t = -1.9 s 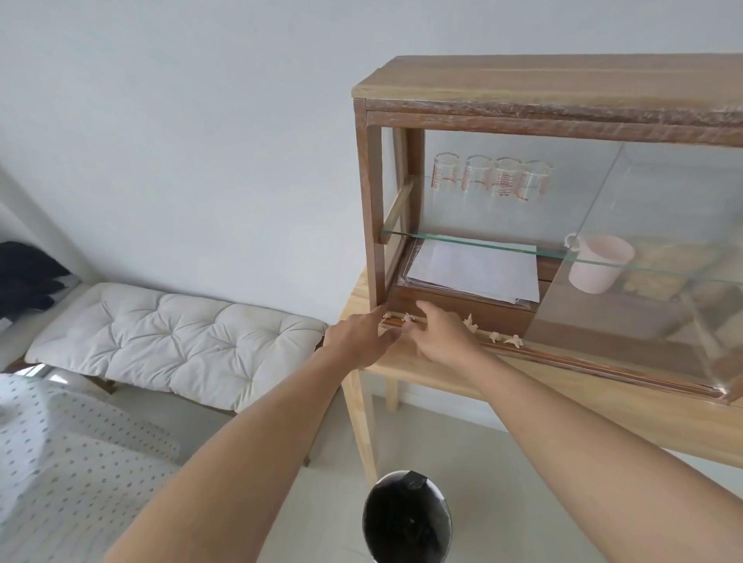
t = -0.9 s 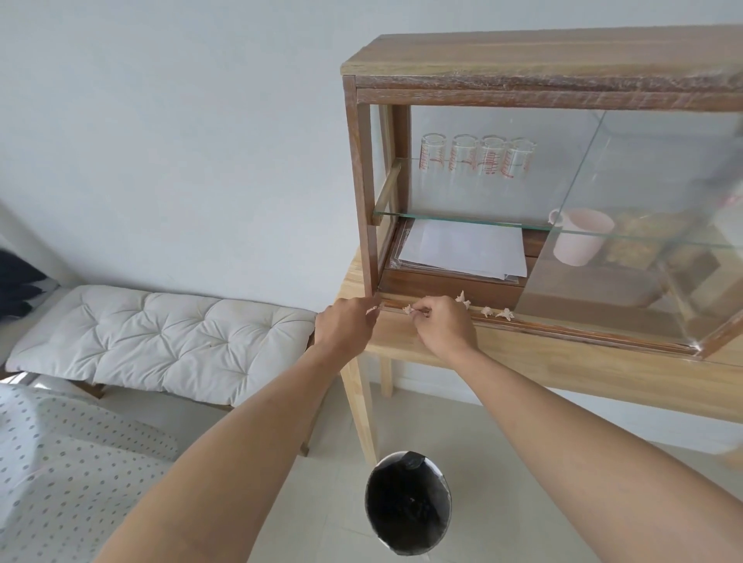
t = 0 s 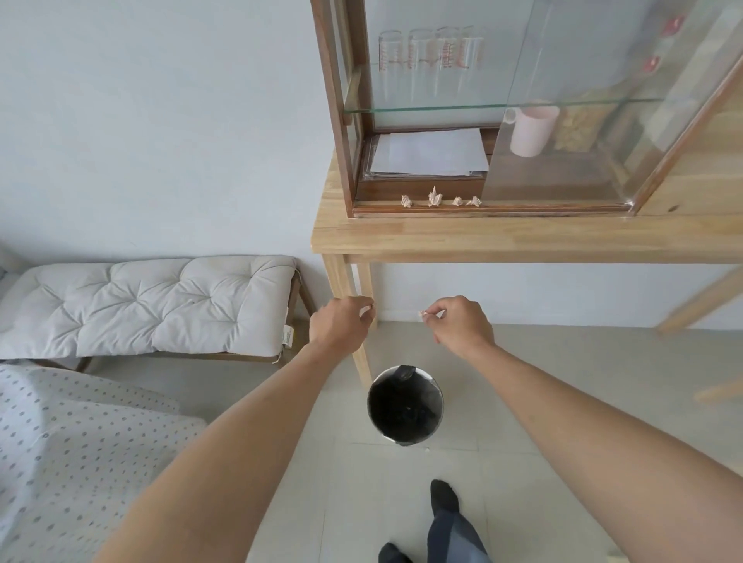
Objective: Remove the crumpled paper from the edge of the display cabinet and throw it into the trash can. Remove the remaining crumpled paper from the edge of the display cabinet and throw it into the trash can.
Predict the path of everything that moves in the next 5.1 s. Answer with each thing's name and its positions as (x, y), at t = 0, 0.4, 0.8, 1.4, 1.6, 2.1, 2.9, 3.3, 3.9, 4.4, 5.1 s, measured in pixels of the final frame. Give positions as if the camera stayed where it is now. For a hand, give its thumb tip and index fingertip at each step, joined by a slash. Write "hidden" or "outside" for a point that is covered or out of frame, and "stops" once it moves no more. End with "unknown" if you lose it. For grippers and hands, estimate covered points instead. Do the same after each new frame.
small crumpled paper: (365, 311) (376, 351) (392, 412) stops
small crumpled paper: (425, 315) (426, 363) (415, 412) (415, 412) (415, 412) (415, 412) (415, 412) (415, 412) (415, 412) (415, 412) hidden
small crumpled paper: (406, 201) (406, 201) (406, 201) (406, 201) (406, 201) (406, 201) (402, 215) (394, 222) (389, 258) (381, 338) (393, 408)
pointed crumpled paper: (434, 197) (434, 197) (434, 197) (434, 197) (434, 197) (434, 197) (431, 212) (430, 217) (436, 254) (429, 328) (415, 417)
left hand: (368, 306)/(374, 305) (384, 336)/(386, 336) (400, 349)/(391, 339) (387, 312)/(376, 297) (386, 287)/(376, 271) (383, 228)/(371, 214) (409, 202)/(403, 196) (408, 200)/(405, 199) (399, 243)/(400, 242) (394, 325)/(394, 322) (394, 334)/(387, 324)
right hand: (424, 311)/(425, 322) (426, 351)/(432, 362) (434, 362)/(433, 357) (445, 321)/(449, 313) (451, 296)/(455, 287) (445, 231)/(451, 228) (433, 200)/(432, 200) (434, 203)/(432, 206) (440, 251)/(438, 251) (429, 324)/(429, 329) (431, 338)/(437, 334)

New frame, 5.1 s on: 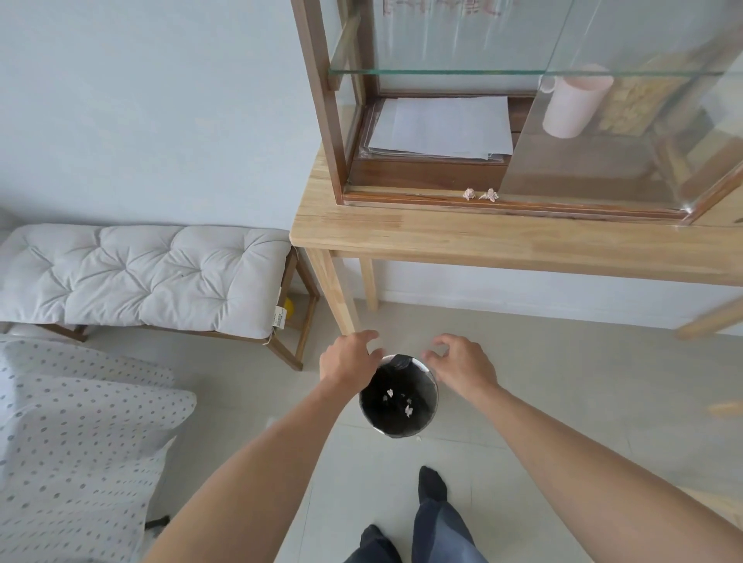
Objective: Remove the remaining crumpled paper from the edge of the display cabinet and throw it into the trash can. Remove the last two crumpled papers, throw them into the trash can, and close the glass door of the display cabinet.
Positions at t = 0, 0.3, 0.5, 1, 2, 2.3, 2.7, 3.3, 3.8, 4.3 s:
small crumpled paper: (469, 194) (469, 194) (469, 194) (469, 194) (460, 201) (456, 203) (424, 234) (384, 320) (381, 398) (381, 398)
small crumpled paper: (490, 195) (490, 195) (490, 195) (490, 195) (480, 202) (483, 204) (465, 242) (426, 330) (407, 392) (407, 392)
left hand: (382, 343)/(376, 328) (376, 331)/(370, 314) (376, 318)/(372, 298) (387, 264)/(382, 240) (468, 195)/(470, 183) (465, 189)/(465, 191) (433, 224)/(433, 225) (387, 321)/(389, 319) (375, 311)/(372, 300) (348, 220)/(341, 206)
right hand: (424, 350)/(432, 342) (431, 334)/(440, 326) (433, 319)/(443, 311) (455, 261)/(465, 256) (500, 209)/(494, 198) (499, 202)/(497, 200) (476, 243)/(476, 240) (425, 338)/(428, 337) (443, 324)/(448, 312) (482, 235)/(485, 223)

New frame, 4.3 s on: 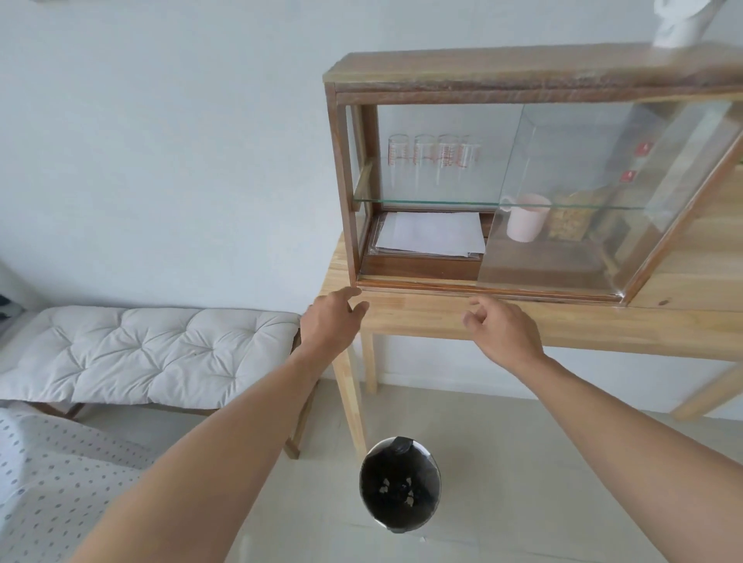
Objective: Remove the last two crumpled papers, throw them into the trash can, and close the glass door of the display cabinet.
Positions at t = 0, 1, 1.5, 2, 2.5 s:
sliding glass cabinet door: (584, 202) (578, 206) (504, 202) (474, 198) (435, 199)
left hand: (364, 299)/(358, 288) (389, 277)/(346, 225) (387, 276)/(343, 223) (385, 274)/(342, 226) (383, 273)/(343, 230)
right hand: (466, 311)/(468, 302) (512, 244)/(514, 187) (438, 233)/(426, 184) (412, 228)/(392, 181) (379, 234)/(363, 182)

